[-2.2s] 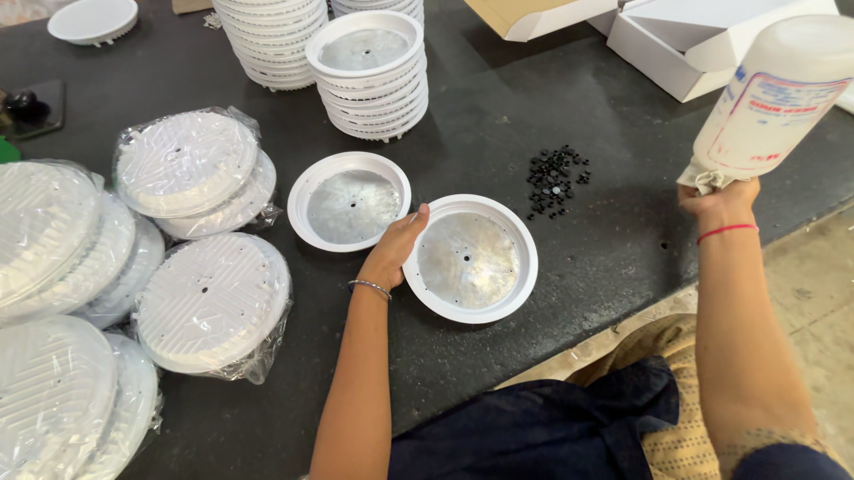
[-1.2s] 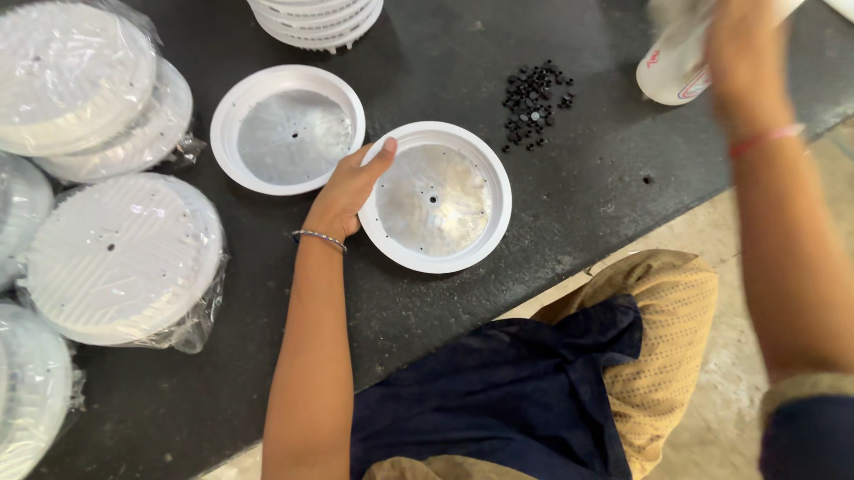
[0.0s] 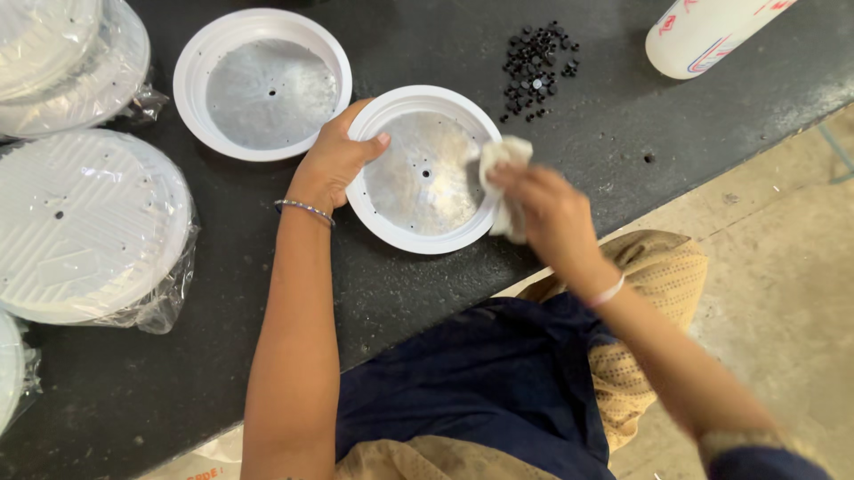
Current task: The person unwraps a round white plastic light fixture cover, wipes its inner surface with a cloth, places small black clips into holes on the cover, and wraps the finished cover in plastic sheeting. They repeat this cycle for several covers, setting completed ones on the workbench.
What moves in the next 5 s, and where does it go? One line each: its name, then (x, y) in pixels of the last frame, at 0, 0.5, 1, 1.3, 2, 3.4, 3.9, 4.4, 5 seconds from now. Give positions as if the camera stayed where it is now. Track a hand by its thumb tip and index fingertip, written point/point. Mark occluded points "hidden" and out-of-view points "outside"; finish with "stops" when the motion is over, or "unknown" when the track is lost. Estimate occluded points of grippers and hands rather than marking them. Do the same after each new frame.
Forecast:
crumpled off-white cloth: (504, 180) (487, 130) (506, 184) (503, 142) (502, 170) (454, 99) (352, 199) (477, 221) (505, 154)
left hand: (391, 138)/(388, 107) (389, 142)/(385, 109) (387, 140)/(385, 112) (389, 139)/(386, 111) (386, 139)/(381, 111) (309, 65)/(400, 96) (356, 83)/(398, 93) (358, 98)/(386, 102) (367, 87)/(369, 108)
right hand: (512, 192)/(491, 174) (506, 144)/(487, 129) (514, 193)/(499, 178) (508, 159)/(502, 144) (513, 178)/(501, 168) (455, 87)/(450, 58) (398, 221)/(360, 226) (518, 249)/(481, 241) (515, 176)/(513, 155)

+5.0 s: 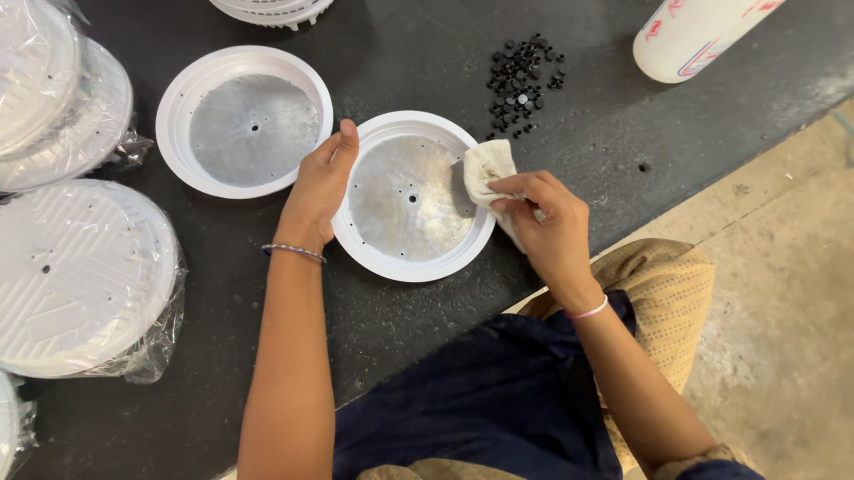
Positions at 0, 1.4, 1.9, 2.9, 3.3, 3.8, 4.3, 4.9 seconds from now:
crumpled off-white cloth: (491, 180) (490, 199) (603, 181) (619, 77) (618, 77) (614, 73) stops
round white light fixture cover: (412, 197) (411, 196) (412, 194) (428, 191) (429, 192) (432, 192) stops
left hand: (350, 122)/(357, 138) (354, 122)/(352, 137) (332, 115)/(348, 141) (325, 104)/(391, 120) (330, 106)/(389, 126) (337, 105)/(389, 130) stops
right hand: (502, 200)/(499, 181) (506, 226)/(494, 214) (629, 159)/(638, 143) (654, 97)/(664, 86) (646, 97)/(651, 91) stops

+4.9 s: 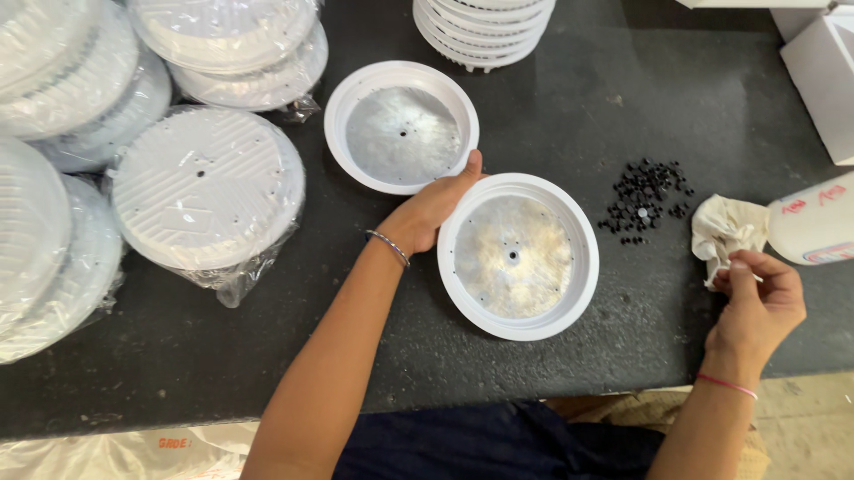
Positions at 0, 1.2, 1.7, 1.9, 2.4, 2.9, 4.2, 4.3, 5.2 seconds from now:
round white light fixture cover: (516, 256) (515, 258) (516, 258) (515, 258) (510, 259) (509, 259) (538, 239) stops
right hand: (738, 264)/(745, 260) (738, 260)/(743, 258) (747, 265)/(756, 260) (792, 280)/(816, 273) (677, 305)/(687, 301) (469, 333)/(474, 305) (605, 284)/(619, 259) stops

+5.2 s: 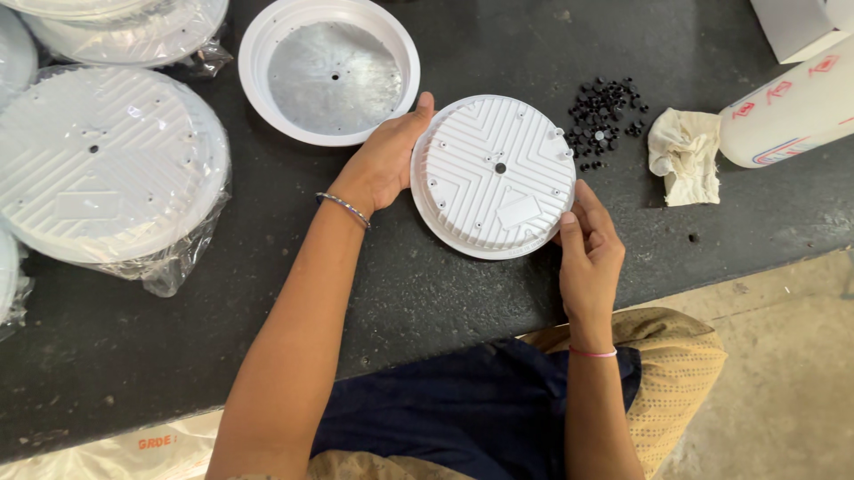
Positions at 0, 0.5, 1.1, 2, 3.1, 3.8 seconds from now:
round white light fixture cover: (495, 175) (494, 173) (511, 170) (505, 173) (491, 179) (488, 192)
left hand: (423, 97)/(451, 123) (419, 89)/(457, 113) (414, 58)/(487, 81) (410, 58)/(477, 83) (399, 72)/(438, 101) (394, 75)/(450, 118)
right hand: (567, 213)/(576, 182) (566, 216)/(577, 182) (571, 216)/(582, 177) (570, 216)/(581, 178) (573, 218)/(595, 177) (560, 253)/(570, 202)

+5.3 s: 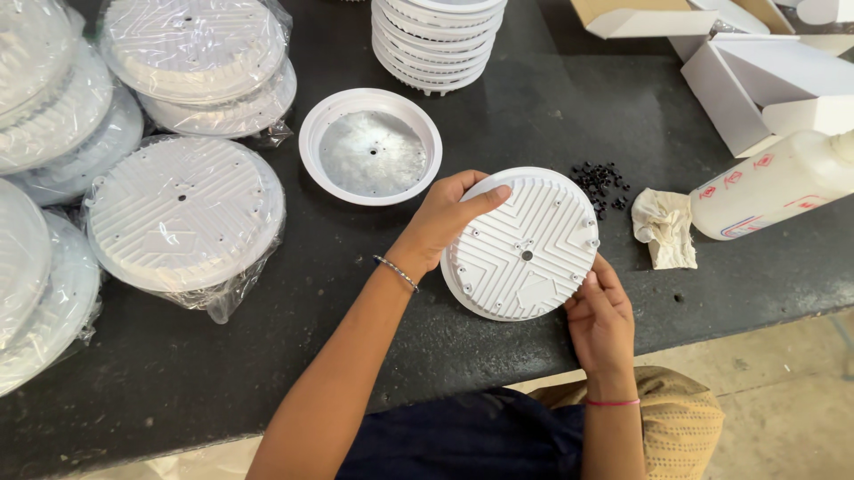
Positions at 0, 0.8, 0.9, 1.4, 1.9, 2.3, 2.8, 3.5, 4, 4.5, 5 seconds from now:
round white light fixture cover: (522, 245) outside outside outside outside outside stops
round white light fixture cover: (371, 147) (371, 147) (371, 147) (371, 147) (371, 147) (371, 147) (400, 135) (471, 214) (471, 215) (466, 192) (478, 163)
left hand: (506, 191)/(507, 193) (346, 100)/(368, 103) (345, 99)/(367, 103) (314, 89)/(348, 90) (275, 89)/(305, 82) (235, 99)/(261, 82) (263, 97)/(304, 84) (399, 144)/(433, 166) (397, 150)/(431, 171) (403, 147)/(423, 139) (399, 128)/(427, 115)
right hand: (590, 277)/(580, 249) (490, 5)/outside outside outside outside (367, 205)/(366, 149) (423, 177)/(420, 165) (544, 174)/(513, 175) (555, 170)/(523, 172) (555, 169)/(516, 173) (589, 161)/(533, 155)

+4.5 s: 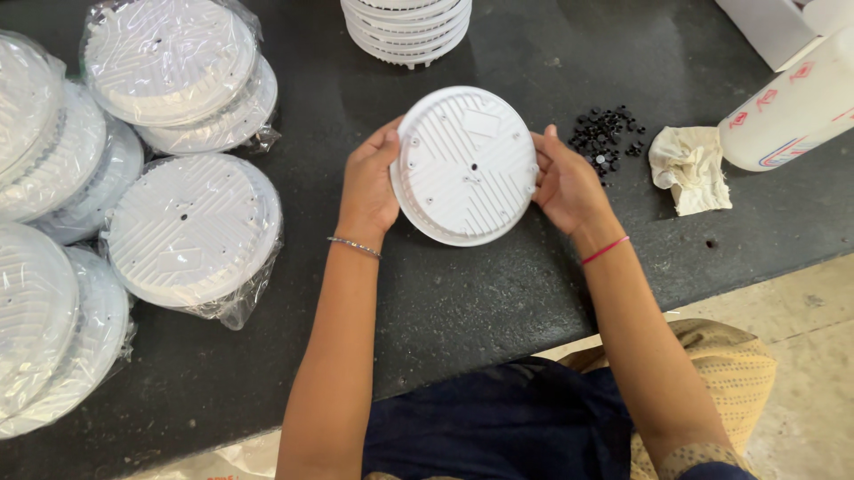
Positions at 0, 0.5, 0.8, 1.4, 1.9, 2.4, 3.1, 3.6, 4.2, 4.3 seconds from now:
crumpled off-white cloth: (690, 168) (690, 168) (690, 168) (690, 168) (690, 168) (690, 168) (690, 168) (668, 153) (824, 45) outside
round white light fixture cover: (466, 165) (470, 135) (480, 143) (471, 175) (472, 173) (465, 176) (453, 192) stops
left hand: (393, 132)/(412, 120) (376, 115)/(406, 95) (356, 112)/(400, 81) (347, 121)/(426, 106) (342, 119)/(427, 105) (348, 117)/(427, 108) (375, 131)/(420, 138) stops
right hand: (553, 127)/(514, 137) (585, 113)/(527, 116) (606, 115)/(542, 111) (606, 114)/(541, 100) (609, 114)/(541, 97) (605, 116)/(533, 99) (577, 124)/(561, 107) (655, 160)/(662, 140) outside outside

